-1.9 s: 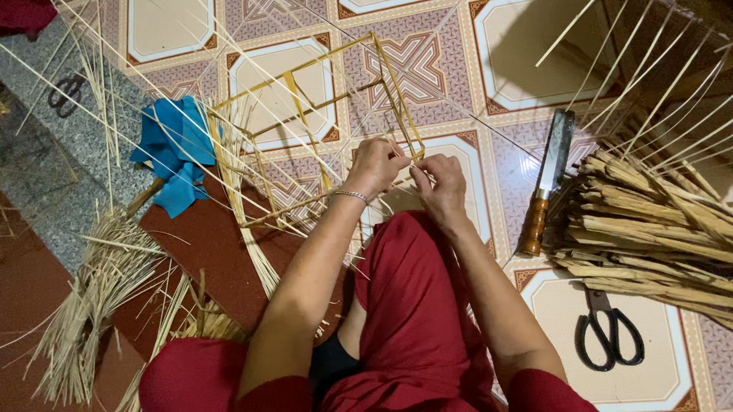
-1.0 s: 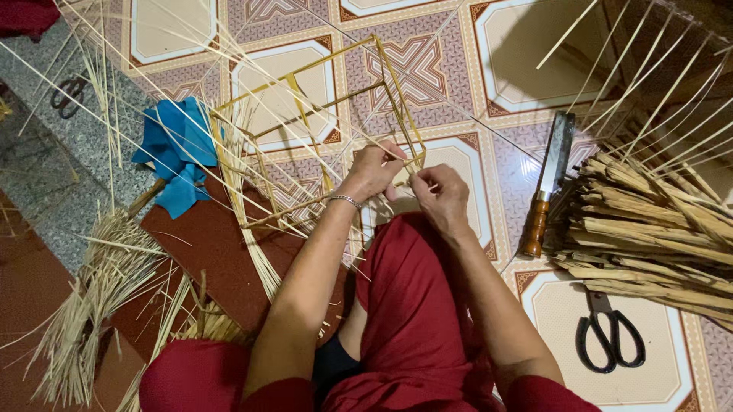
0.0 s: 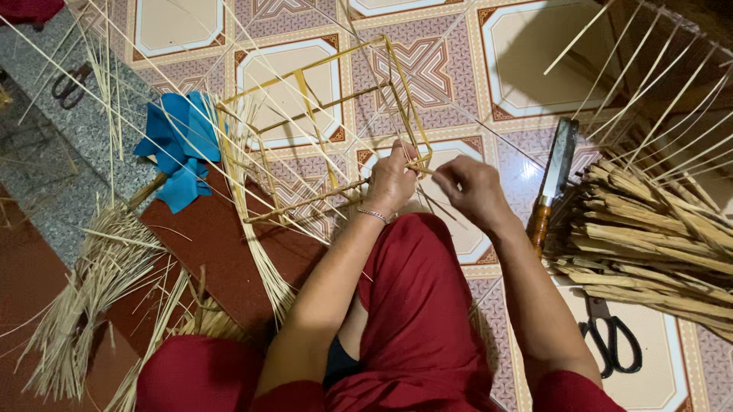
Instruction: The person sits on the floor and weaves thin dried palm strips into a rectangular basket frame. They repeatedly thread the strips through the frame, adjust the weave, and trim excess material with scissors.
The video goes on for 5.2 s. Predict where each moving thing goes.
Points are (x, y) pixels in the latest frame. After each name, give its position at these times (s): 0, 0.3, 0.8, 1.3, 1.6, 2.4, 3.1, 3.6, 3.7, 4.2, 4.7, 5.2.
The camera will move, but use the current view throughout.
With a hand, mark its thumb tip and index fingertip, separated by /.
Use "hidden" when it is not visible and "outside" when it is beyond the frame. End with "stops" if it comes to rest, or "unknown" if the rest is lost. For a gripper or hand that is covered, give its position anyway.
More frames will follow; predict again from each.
thin dried palm weaving strip: (427, 171) (425, 153) (418, 140) (419, 120) (426, 163) (416, 130) (440, 161) (426, 144) (430, 141) (426, 145) (429, 144) (422, 148)
left hand: (408, 172)/(412, 154) (414, 172)/(413, 148) (415, 165)/(421, 156) (420, 167)/(418, 174) (426, 172)/(421, 167) (417, 168)/(427, 158) (421, 155)/(417, 145) (427, 161)/(426, 161) (426, 161)/(425, 163) (423, 158)/(420, 161) stops
right hand: (434, 179)/(440, 176) (431, 139)/(446, 140) (418, 122)/(428, 100) (428, 175)/(439, 163) (437, 169)/(440, 165) (431, 126)/(433, 118) (452, 170)/(450, 159) (432, 142)/(432, 129) (433, 139)/(435, 128) (433, 145)/(433, 141) (441, 136)/(440, 136) (433, 146)/(427, 139)

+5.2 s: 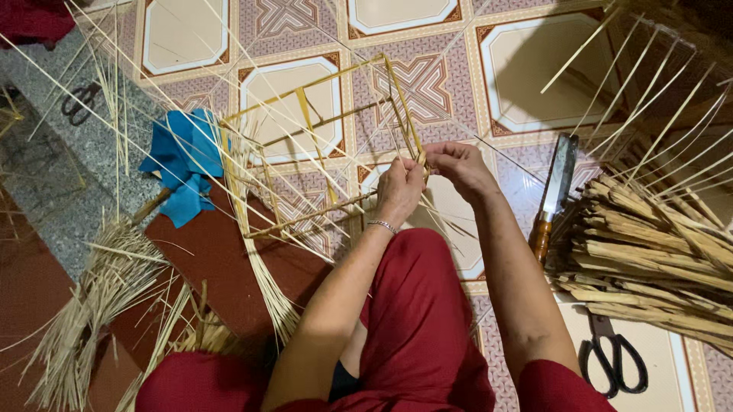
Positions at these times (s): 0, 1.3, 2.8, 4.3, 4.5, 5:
left hand: (419, 165)/(416, 169) (424, 168)/(422, 172) (422, 172)/(420, 179) (422, 169)/(418, 169) (422, 170)/(419, 167) (430, 182)/(421, 165)
right hand: (432, 156)/(426, 149) (429, 157)/(426, 149) (429, 159)/(431, 157) (431, 168)/(440, 147) (433, 167)/(441, 162) (441, 160)/(439, 170)

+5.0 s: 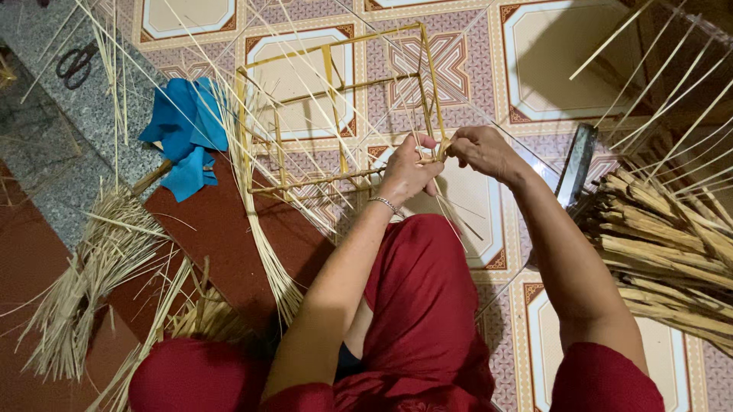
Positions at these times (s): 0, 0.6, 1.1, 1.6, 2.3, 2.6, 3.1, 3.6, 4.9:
yellow rectangular basket frame with attached strips: (341, 114) (341, 112) (341, 111) (336, 108) (335, 112) (336, 112) (334, 106) (316, 94) (326, 117)
left hand: (441, 167)/(432, 148) (437, 161)/(429, 152) (411, 137)/(399, 118) (442, 149)/(438, 160) (449, 144)/(437, 137) (451, 138)/(441, 141) (351, 209)/(361, 207) (274, 232)/(279, 231) (297, 227)/(295, 226)
right hand: (453, 144)/(450, 155) (451, 171)/(450, 174) (442, 160)/(440, 171) (440, 162)/(437, 169) (441, 168)/(435, 159) (443, 162)/(438, 164) (433, 167)/(431, 169) (393, 150)/(390, 158) (435, 135)/(434, 140)

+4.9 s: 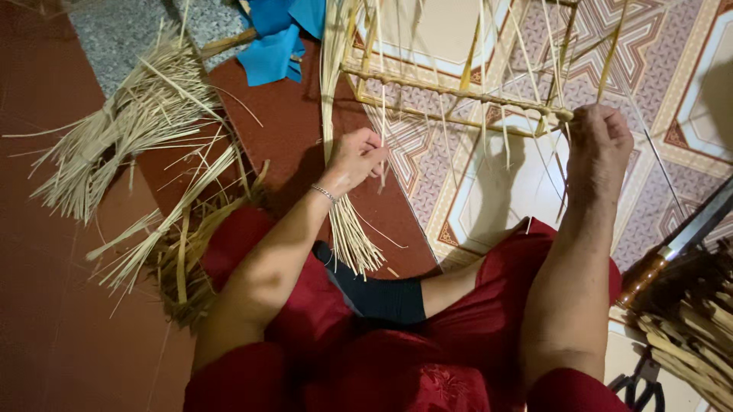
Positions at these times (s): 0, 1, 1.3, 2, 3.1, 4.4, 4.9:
left hand: (386, 151)/(382, 150) (386, 164)/(384, 157) (380, 128)/(379, 123) (375, 147)/(372, 153) (412, 152)/(407, 151) (422, 134)/(417, 139) (415, 147)/(411, 155)
right hand: (596, 110)/(590, 115) (585, 108)/(584, 116) (584, 106)/(583, 115) (588, 106)/(587, 117) (587, 107)/(587, 117) (582, 106)/(581, 115) (581, 107)/(580, 116)

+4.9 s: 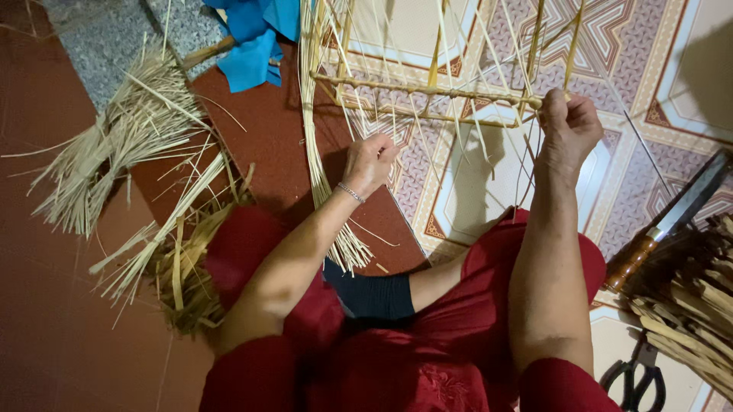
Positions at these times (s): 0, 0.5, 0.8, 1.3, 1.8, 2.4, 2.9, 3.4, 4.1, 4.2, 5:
left hand: (394, 144)/(390, 152) (394, 146)/(388, 151) (400, 152)/(398, 145) (410, 142)/(407, 148) (420, 147)/(407, 147) (442, 135)/(438, 141) (437, 149)/(433, 155) (452, 141)/(448, 139) (456, 146)/(446, 158) (456, 149)/(445, 160) (490, 143)/(488, 138)

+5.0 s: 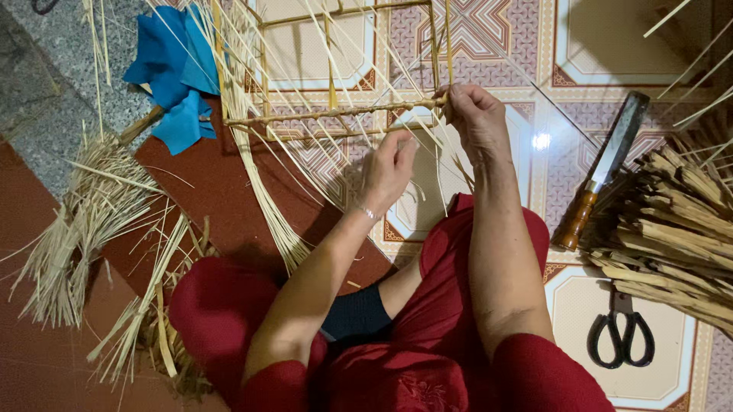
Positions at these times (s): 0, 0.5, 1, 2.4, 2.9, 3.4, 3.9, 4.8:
left hand: (412, 147)/(410, 142) (399, 148)/(400, 148) (400, 156)/(398, 164) (405, 137)/(401, 141) (407, 136)/(402, 139) (409, 149)/(406, 144) (429, 151)/(428, 151) (438, 147)/(433, 151)

